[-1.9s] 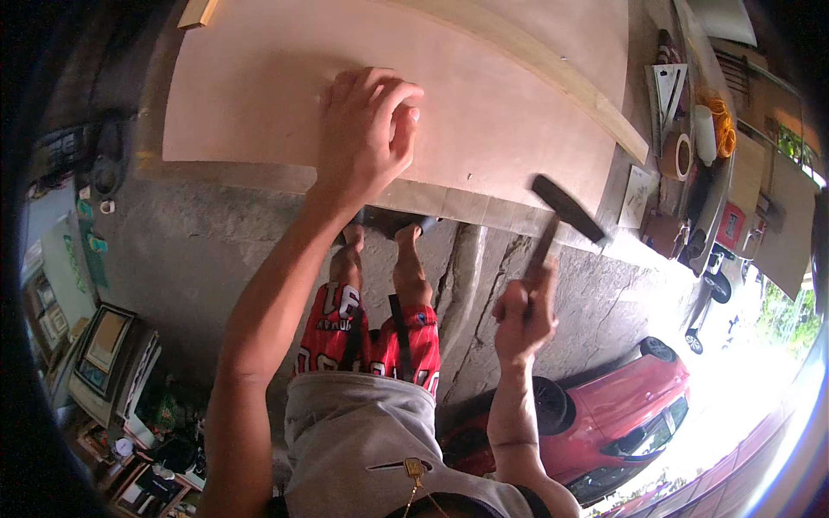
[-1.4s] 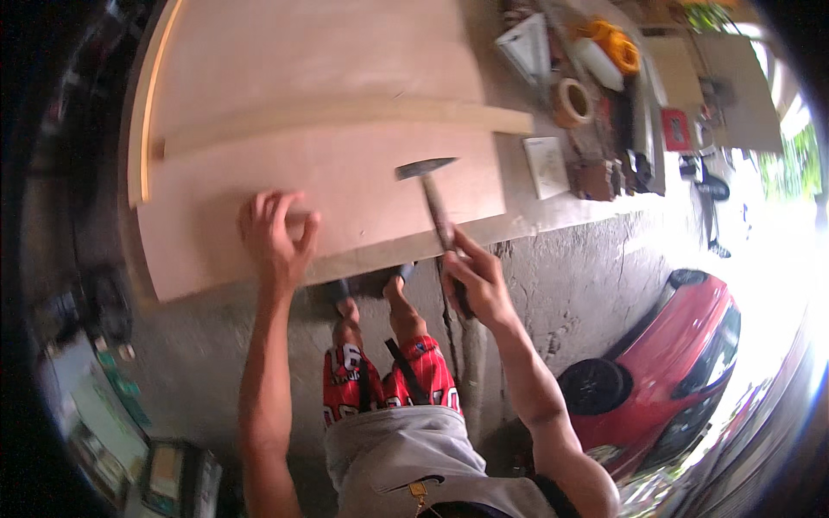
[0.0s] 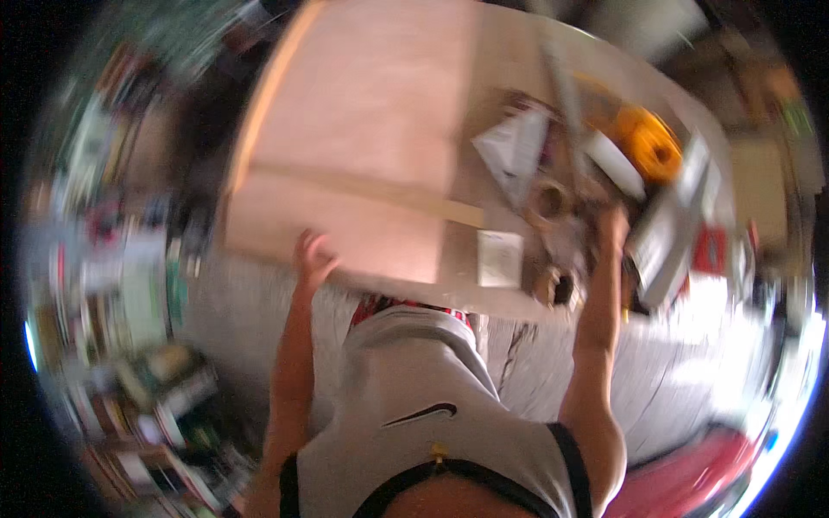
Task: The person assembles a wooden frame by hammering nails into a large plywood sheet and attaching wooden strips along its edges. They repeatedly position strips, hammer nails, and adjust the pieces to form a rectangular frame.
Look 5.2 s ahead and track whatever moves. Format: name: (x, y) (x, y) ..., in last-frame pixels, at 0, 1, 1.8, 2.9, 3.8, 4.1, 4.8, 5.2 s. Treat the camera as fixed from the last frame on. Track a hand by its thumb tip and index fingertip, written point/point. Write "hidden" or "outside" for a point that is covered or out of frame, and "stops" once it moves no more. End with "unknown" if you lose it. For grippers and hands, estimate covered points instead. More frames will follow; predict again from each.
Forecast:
thin screwdriver with orange handle: hidden (382, 260) (376, 263) (394, 251) hidden hidden (614, 251) (614, 251)
crumpled beige wrapper: hidden (504, 251) (504, 251) (504, 251) (504, 251) (504, 251) (509, 243) (605, 161)
left hand: (336, 259)/(324, 236) (324, 217)/(312, 213) (327, 218)/(316, 214) (328, 212)/(317, 210) (337, 257)/(335, 253) (331, 254)/(326, 252) (324, 245)/(316, 245) (325, 244)/(317, 245)
right hand: (602, 207)/(606, 208) (396, 271)/(377, 256) (379, 273)/(375, 261) (404, 257)/(383, 252) (566, 219)/(573, 212) (602, 223)/(612, 218) (519, 226)/(524, 221) (581, 230)/(584, 227)

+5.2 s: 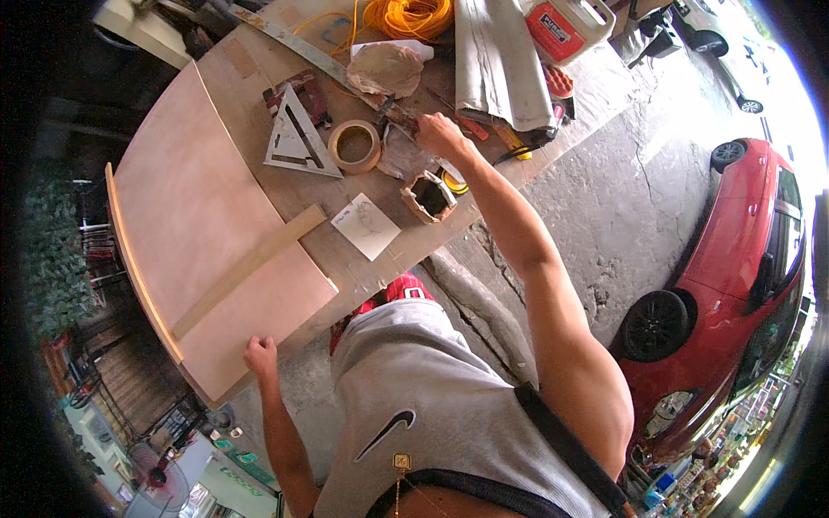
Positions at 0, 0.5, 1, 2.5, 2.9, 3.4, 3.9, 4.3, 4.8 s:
wooden-handled hammer: (409, 122) (411, 88) (326, 248) (266, 313) (273, 311) (271, 315) stops
left hand: (265, 339)/(262, 344) (275, 338)/(270, 342) (253, 337)/(249, 339) (234, 320)/(228, 323) stops
right hand: (420, 133)/(422, 128) (424, 108)/(422, 92) (327, 268)/(326, 250) (264, 326)/(269, 317) (270, 321)/(274, 312) (266, 324)/(270, 311) (275, 327)/(277, 316) stops

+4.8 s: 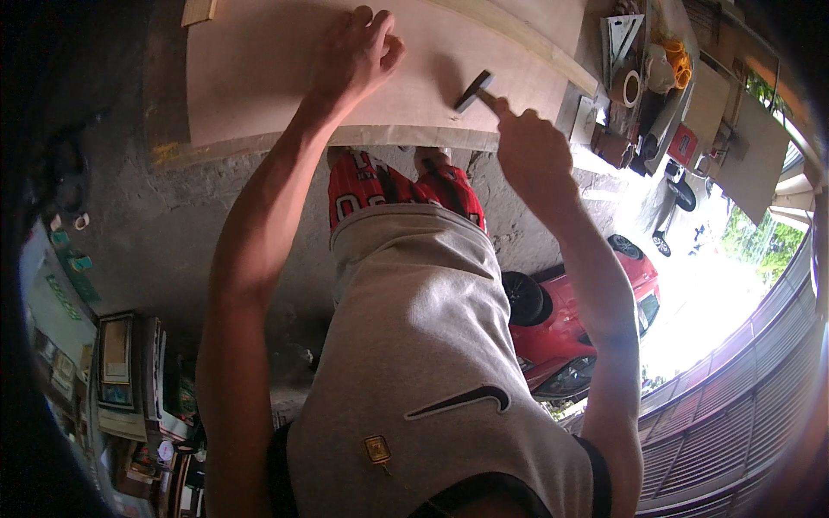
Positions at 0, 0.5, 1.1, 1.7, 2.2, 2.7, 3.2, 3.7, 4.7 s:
wooden-handled hammer: (492, 104) (487, 110) (530, 157) (497, 158) (549, 176) (548, 170) (486, 148) (548, 200) (472, 148)
left hand: (399, 35)/(384, 32) (400, 36)/(381, 33) (416, 133)/(450, 115) (445, 82)/(449, 37) (444, 75)/(449, 34) stops
right hand: (516, 125)/(520, 116) (513, 125)/(515, 114) (529, 176)/(520, 157) (487, 186)/(505, 158) (500, 186)/(517, 163) (498, 186)/(517, 161) (491, 189)/(504, 165) (496, 192)/(513, 170) (476, 185)/(489, 157)

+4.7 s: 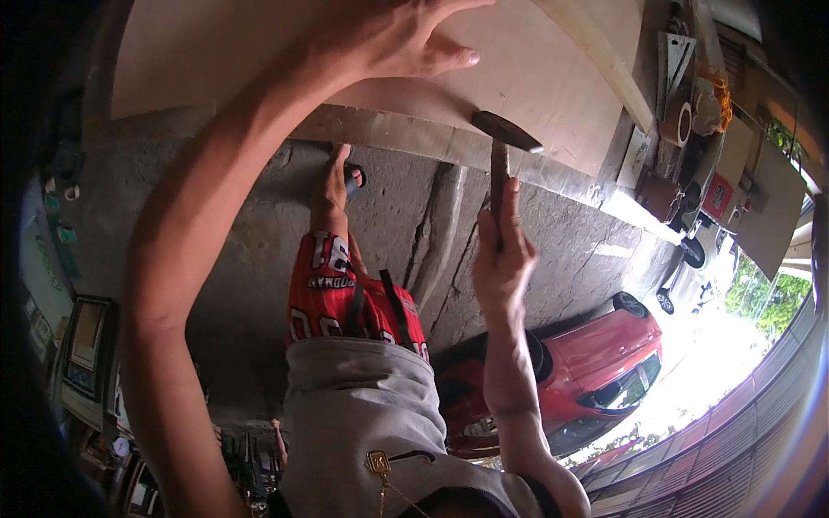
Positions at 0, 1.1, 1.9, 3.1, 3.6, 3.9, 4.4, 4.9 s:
wooden-handled hammer: (500, 176) (615, 325) (524, 316) (554, 285) (540, 292) (540, 292) (577, 275) (502, 228)
left hand: (470, 55)/outside (509, 290)/(522, 246) (621, 156)/(620, 153) (637, 153)/(640, 149) (633, 148)/(633, 146) (627, 149)/(629, 146) (602, 253)/(605, 247) (441, 286)/(434, 268)
right hand: (500, 231)/(525, 191) (595, 333)/(615, 332) (503, 323)/(526, 318) (538, 297)/(541, 283) (526, 302)/(528, 291) (527, 302)/(529, 291) (551, 292)/(558, 268) (448, 277)/(470, 232)

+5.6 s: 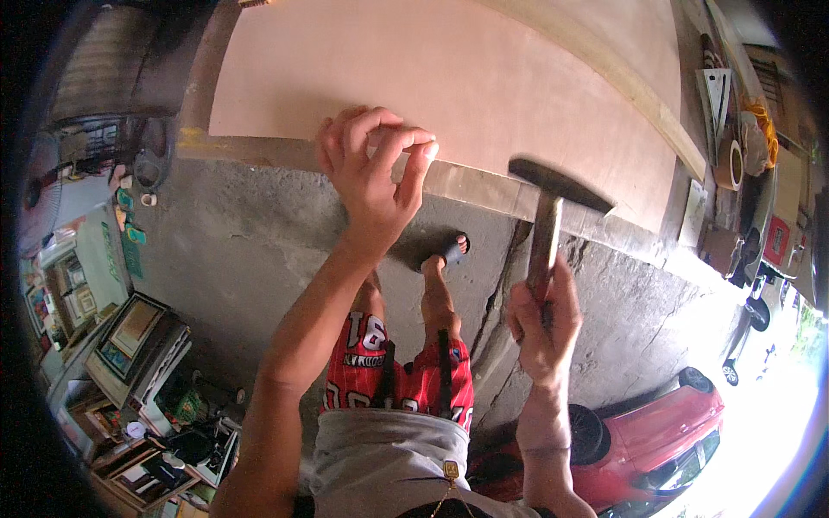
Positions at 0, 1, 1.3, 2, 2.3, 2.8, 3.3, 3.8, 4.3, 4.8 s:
wooden-handled hammer: (545, 236) (571, 209) (548, 221) (537, 209) (617, 252) (560, 216) (512, 317) (539, 346) (551, 343) (560, 342)
left hand: (429, 144)/(422, 141) (432, 155)/(429, 152) (397, 145)/(394, 136) (402, 144)/(397, 132) (406, 140)/(402, 130) (407, 141)/(403, 133) (507, 143)/(503, 126) (686, 200)/(688, 197) (686, 199)/(690, 195) (689, 207)/(690, 204)
right hand: (521, 288)/(544, 243) (535, 274)/(565, 225) (501, 276)/(518, 226) (507, 271)/(524, 236) (502, 285)/(511, 254) (508, 273)/(519, 215) (496, 337)/(510, 321) (521, 360)/(519, 367) (534, 356)/(532, 364) (545, 354)/(541, 363)

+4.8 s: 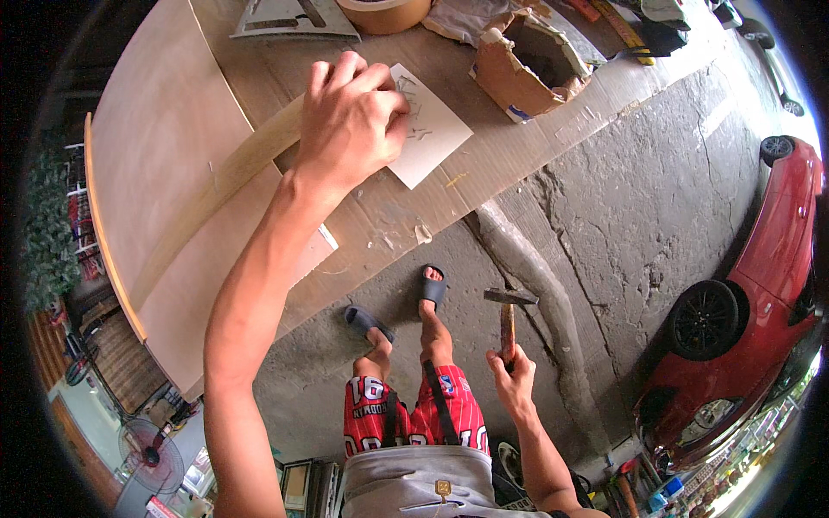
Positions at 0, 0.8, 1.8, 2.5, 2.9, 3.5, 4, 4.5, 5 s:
wooden-handled hammer: (508, 328) (328, 354) (238, 338) (225, 361) (230, 355) (231, 348) (238, 347) (228, 349) (264, 294)
left hand: (398, 117)/(397, 111) (319, 418)/(306, 402) (207, 357)/(209, 356) (208, 357)/(208, 357) (200, 365)/(197, 364) (200, 360)/(196, 362) (199, 358)/(195, 360) (207, 359)/(201, 360) (275, 406)/(272, 391)
right hand: (491, 355)/(499, 361) (321, 410)/(332, 393) (259, 380)/(260, 361) (256, 390)/(219, 372) (260, 388)/(231, 364) (257, 387)/(236, 363) (265, 387)/(247, 362) (256, 386)/(234, 363) (300, 347)/(288, 307)

